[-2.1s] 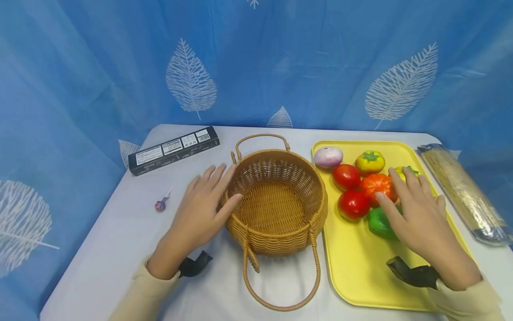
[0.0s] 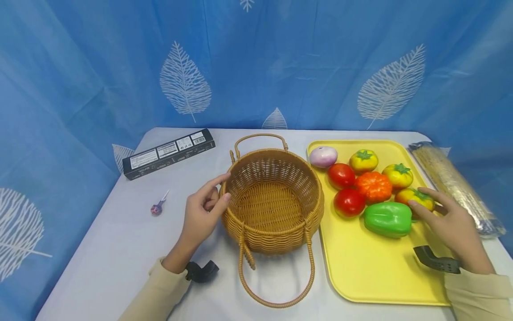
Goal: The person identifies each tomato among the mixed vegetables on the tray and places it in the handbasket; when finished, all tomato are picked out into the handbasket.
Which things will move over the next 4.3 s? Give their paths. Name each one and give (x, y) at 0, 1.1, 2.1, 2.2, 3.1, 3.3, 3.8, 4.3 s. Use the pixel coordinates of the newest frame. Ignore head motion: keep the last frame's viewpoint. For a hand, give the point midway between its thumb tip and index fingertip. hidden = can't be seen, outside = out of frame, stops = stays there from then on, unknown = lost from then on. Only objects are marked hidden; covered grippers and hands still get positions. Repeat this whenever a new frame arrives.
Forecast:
red and yellow tomato: (415, 201) (425, 190) (367, 179) (363, 178) (321, 180) (317, 181) (305, 187) (301, 189)
right hand: (419, 194) (429, 184) (369, 177) (365, 177) (323, 179) (318, 178) (304, 184) (298, 188)

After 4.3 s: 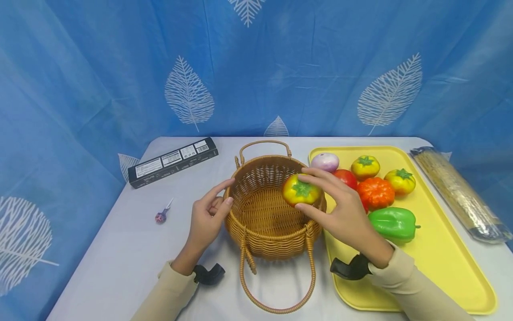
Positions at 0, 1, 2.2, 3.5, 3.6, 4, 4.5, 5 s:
red and yellow tomato: (302, 191) (257, 221) stops
red and yellow tomato: (400, 182) (400, 182) (400, 182) (403, 183) (403, 183) (404, 183) (406, 181) (410, 176)
right hand: (301, 193) (320, 187) (420, 168) (411, 179) (411, 179) (410, 179) (413, 177) (420, 171)

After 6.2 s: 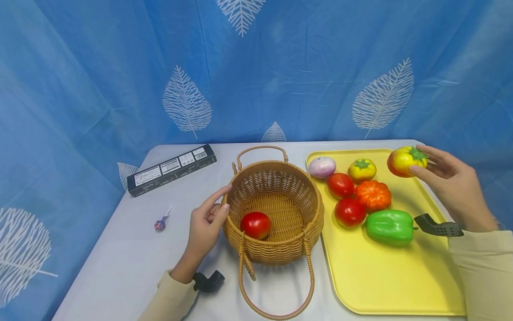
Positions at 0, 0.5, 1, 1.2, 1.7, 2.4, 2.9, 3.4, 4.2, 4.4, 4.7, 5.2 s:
red and yellow tomato: (407, 162) (396, 162) (384, 164) (379, 165) (362, 172) (322, 186) (309, 194) (304, 197) (299, 202) (298, 205) (280, 234) (280, 234)
right hand: (418, 158) (407, 158) (395, 160) (390, 162) (372, 169) (331, 188) (317, 195) (310, 200) (303, 204) (300, 208) (301, 212) (338, 187)

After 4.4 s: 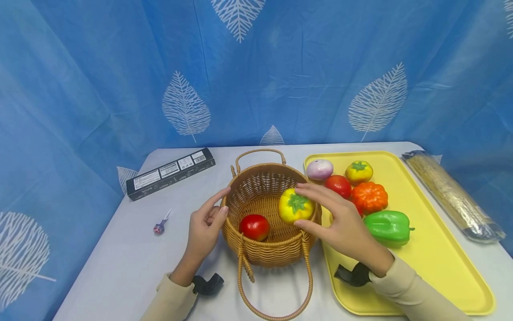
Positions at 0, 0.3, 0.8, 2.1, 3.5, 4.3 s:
red and yellow tomato: (296, 206) (278, 235) stops
right hand: (298, 209) (299, 213) (335, 188) (344, 206) (333, 217) (333, 216)

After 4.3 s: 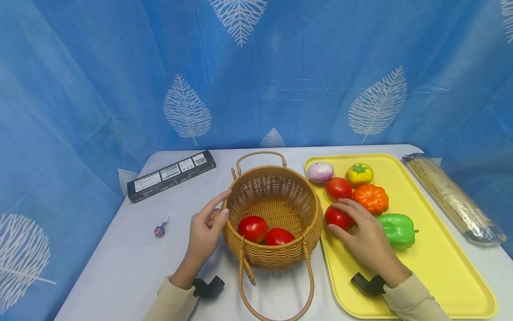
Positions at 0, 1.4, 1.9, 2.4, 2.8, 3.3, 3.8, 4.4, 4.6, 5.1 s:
red and yellow tomato: (340, 218) (341, 210) (344, 204) (342, 195) (336, 192) (322, 190) (308, 193) (301, 200) (300, 201) (296, 218)
right hand: (334, 218) (336, 209) (340, 204) (340, 198) (335, 194) (320, 196) (307, 199) (299, 205) (300, 203) (317, 190)

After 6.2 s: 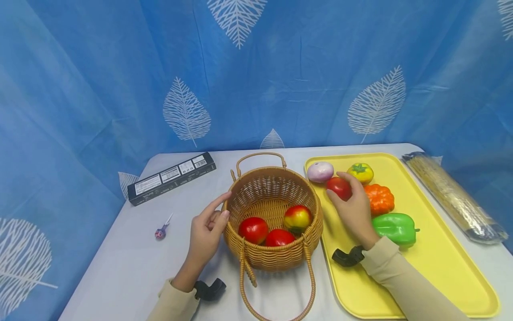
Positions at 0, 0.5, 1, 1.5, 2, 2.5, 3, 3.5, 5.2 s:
red tomato: (338, 188) (336, 191) (337, 190) (337, 189) (339, 185) (341, 179) (333, 178) (330, 179) (304, 193)
right hand: (336, 182) (338, 184) (338, 185) (339, 183) (342, 179) (344, 174) (337, 173) (333, 176) (311, 194)

